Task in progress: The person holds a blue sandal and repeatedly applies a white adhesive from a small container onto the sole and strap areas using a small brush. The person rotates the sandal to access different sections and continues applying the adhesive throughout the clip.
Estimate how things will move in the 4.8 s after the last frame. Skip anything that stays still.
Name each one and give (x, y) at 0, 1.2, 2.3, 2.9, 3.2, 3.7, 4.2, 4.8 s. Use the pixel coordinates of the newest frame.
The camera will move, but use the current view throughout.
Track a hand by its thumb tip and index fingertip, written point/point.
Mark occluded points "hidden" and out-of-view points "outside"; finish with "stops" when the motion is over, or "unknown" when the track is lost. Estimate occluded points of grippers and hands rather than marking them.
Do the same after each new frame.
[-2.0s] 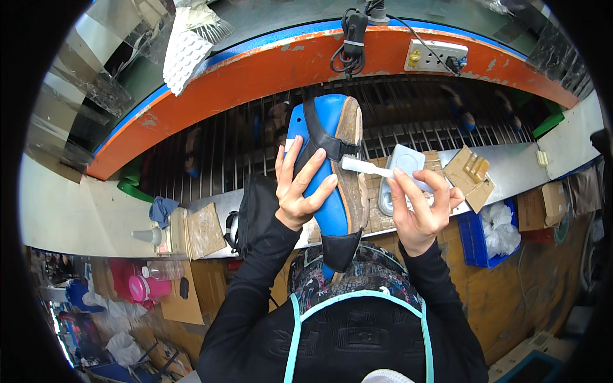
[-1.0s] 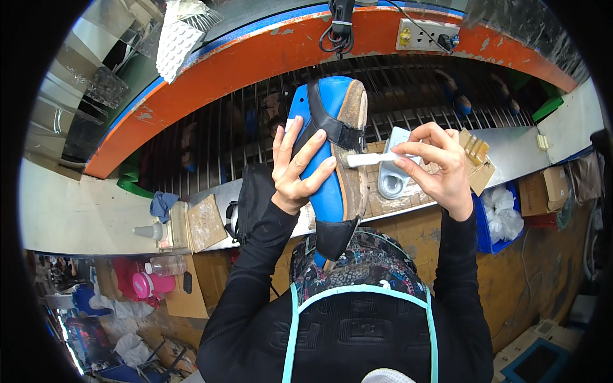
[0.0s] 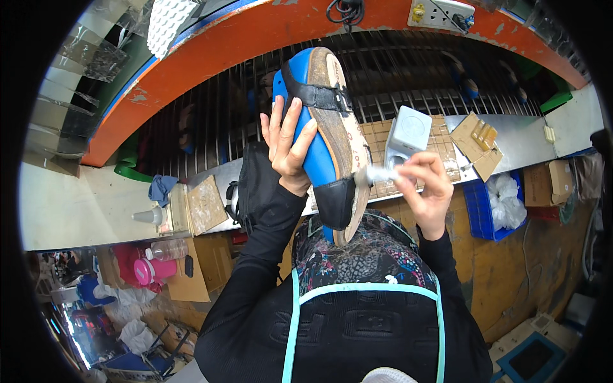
blue sandal with black straps: (324, 142) (324, 126) (334, 123) (332, 122) (331, 121) (333, 120) (342, 121) (354, 132)
small white glue brush: (385, 174) (386, 161) (386, 166) (387, 159) (388, 154) (395, 154) (396, 164) (392, 144)
left hand: (330, 134)/(318, 121) (329, 119)/(315, 99) (327, 121)/(315, 93) unknown
right hand: (394, 176)/(398, 164) (391, 167)/(393, 155) (395, 176)/(396, 165) (394, 168)/(397, 156) (395, 167)/(398, 156) (402, 166)/(405, 155) (396, 173)/(401, 160) (395, 154)/(399, 140)

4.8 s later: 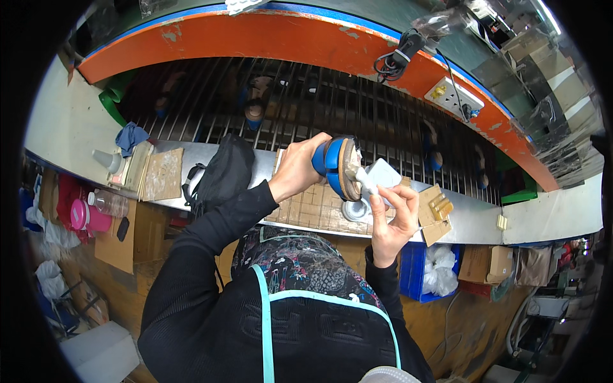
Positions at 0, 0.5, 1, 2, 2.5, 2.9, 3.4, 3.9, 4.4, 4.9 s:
blue sandal with black straps: (337, 165) (334, 178) (336, 183) (330, 194) (319, 197) (282, 179) (275, 167) (302, 176) (330, 180) (321, 178)
small white glue brush: (372, 187) (368, 178) (366, 175) (364, 180) (352, 174) (365, 228) (365, 223) (368, 217) (360, 182) (360, 151)
left hand: (327, 177)/(332, 145) (321, 210)/(329, 184) (321, 225)/(336, 197) (319, 234)/(336, 210) (308, 235)/(328, 216) (257, 166)/(291, 155) (279, 150)/(313, 155) (285, 141)/(308, 157) (316, 160)/(333, 167) (314, 171)/(322, 160)
right hand: (370, 196)/(379, 186) (368, 186)/(375, 176) (365, 181)/(371, 172) (362, 184)/(367, 174) (356, 182)/(358, 174) (369, 235)/(371, 236) (368, 225)/(368, 227) (367, 219)/(370, 218) (365, 192)/(373, 184) (364, 164)/(373, 156)

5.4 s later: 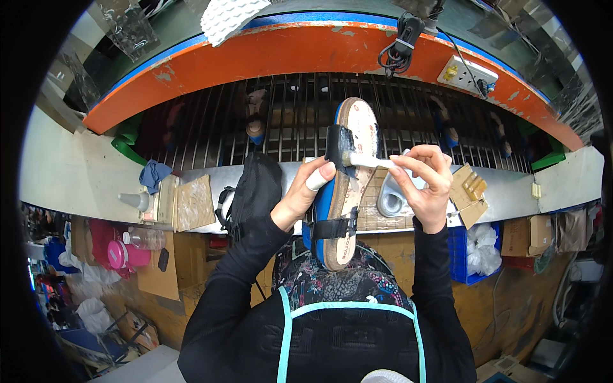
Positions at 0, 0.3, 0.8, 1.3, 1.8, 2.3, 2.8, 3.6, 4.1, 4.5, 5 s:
blue sandal with black straps: (343, 187) (347, 185) (351, 188) (348, 176) (341, 179) (335, 177) (335, 179) (338, 181) (341, 177) (341, 180) (326, 177)
small white glue brush: (379, 163) (387, 140) (393, 161) (378, 185) (372, 175) (371, 164) (371, 187) (371, 207) (374, 203) (379, 187) (375, 227)
left hand: (327, 165)/(347, 167) (333, 163)/(348, 169) (335, 148)/(360, 158) (326, 138)/(352, 145) (326, 153)/(342, 164) (322, 154)/(334, 166) (320, 151)/(338, 158) (325, 147)/(343, 154) (331, 143)/(346, 152) (326, 146)/(347, 150) (313, 151)/(325, 153)
right hand: (393, 169)/(395, 158) (396, 154)/(403, 141) (403, 165)/(409, 155) (388, 193)/(391, 186) (378, 187)/(384, 178) (377, 179)/(386, 167) (375, 195)/(381, 184) (377, 212)/(381, 201) (382, 211)/(388, 198) (386, 197)/(388, 189) (383, 234)/(386, 227)

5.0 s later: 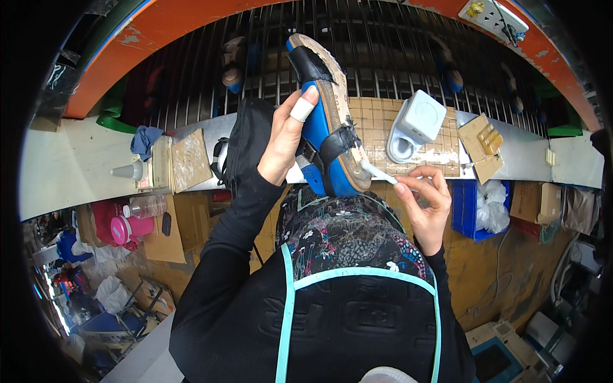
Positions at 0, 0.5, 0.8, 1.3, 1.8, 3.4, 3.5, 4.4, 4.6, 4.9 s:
blue sandal with black straps: (328, 119) (328, 115) (331, 113) (337, 115) (345, 125) (357, 201) (357, 202) (330, 116) (329, 116) (280, 111)
small white glue brush: (386, 177) (381, 160) (385, 159) (394, 165) (402, 162) (373, 178) (376, 174) (406, 78) (400, 105) (458, 124)
left hand: (310, 90)/(326, 92) (317, 92)/(325, 91) (321, 87)/(330, 88) (324, 73)/(342, 84) (339, 74)/(360, 90) (374, 172)/(396, 228) (369, 170)/(394, 223) (295, 80)/(340, 89) (295, 86)/(339, 92) (250, 128)/(281, 77)
right hand: (395, 186)/(399, 178) (390, 172)/(396, 160) (395, 170)/(402, 159) (400, 173)/(406, 161) (407, 167)/(413, 153) (386, 175)/(386, 161) (391, 169)/(391, 155) (409, 97)/(417, 90) (394, 110)/(401, 101) (455, 130)/(460, 123)

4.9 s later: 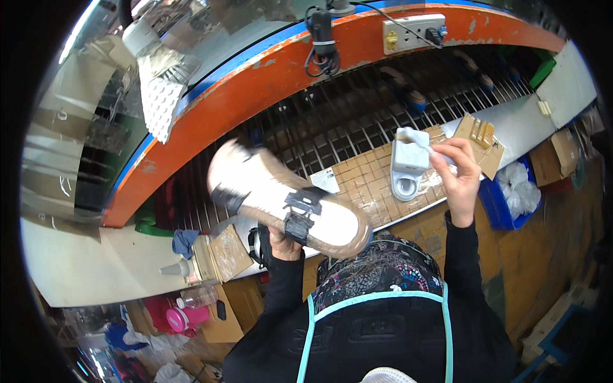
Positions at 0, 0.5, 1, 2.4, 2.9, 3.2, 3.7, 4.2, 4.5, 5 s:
blue sandal with black straps: (285, 201) (257, 220) (249, 220) (270, 235) (289, 222) (301, 171) (306, 135) (301, 142) (298, 147) (298, 147)
small white glue brush: (428, 149) (343, 158) (318, 149) (346, 149) (383, 173) (430, 162) (441, 166) (424, 106) (424, 102) (425, 95)
left hand: (267, 222)/(278, 172) (301, 192)/(285, 189) (297, 195)/(292, 197) (307, 203)/(299, 201) (315, 197)/(295, 185) (324, 186)/(314, 170) (298, 148)/(313, 139) (293, 167)/(307, 164) (322, 176)/(339, 175) (360, 166)/(370, 168)
right hand: (427, 156)/(429, 148) (362, 160)/(362, 149) (343, 152)/(344, 140) (365, 148)/(367, 136) (389, 174)/(386, 166) (432, 170)/(427, 166) (442, 174)/(437, 172) (424, 115)/(422, 125) (394, 106)/(402, 103) (415, 111)/(420, 108)

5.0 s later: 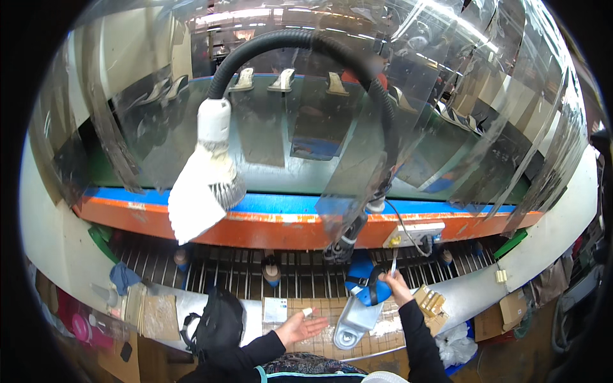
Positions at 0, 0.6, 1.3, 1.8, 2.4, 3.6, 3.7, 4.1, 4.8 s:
small white glue brush: (394, 267) (366, 341) (361, 340) (365, 340) (362, 341) (370, 348) stops
blue sandal with black straps: (366, 281) (299, 350) (186, 281) (107, 311) (229, 313) (91, 303) (95, 301) (110, 296) (138, 305)
black waist bag: (219, 324) (219, 324) (219, 324) (219, 324) (219, 324) (229, 332) (234, 331) (238, 330) (241, 334)
left hand: (313, 308)/(320, 311) (291, 357)/(302, 342) (132, 341)/(143, 284) (96, 323)/(78, 263) (206, 336)/(210, 292) (91, 356)/(80, 301) (94, 356)/(83, 300) (100, 349)/(92, 296) (121, 352)/(116, 298)
right hand: (380, 277)/(384, 275) (365, 343)/(356, 348) (362, 341)/(363, 339) (368, 338)/(371, 335) (366, 343)/(368, 342) (221, 327)/(220, 327) (219, 332)/(218, 328) (235, 362)/(213, 360) (261, 332)/(255, 309)

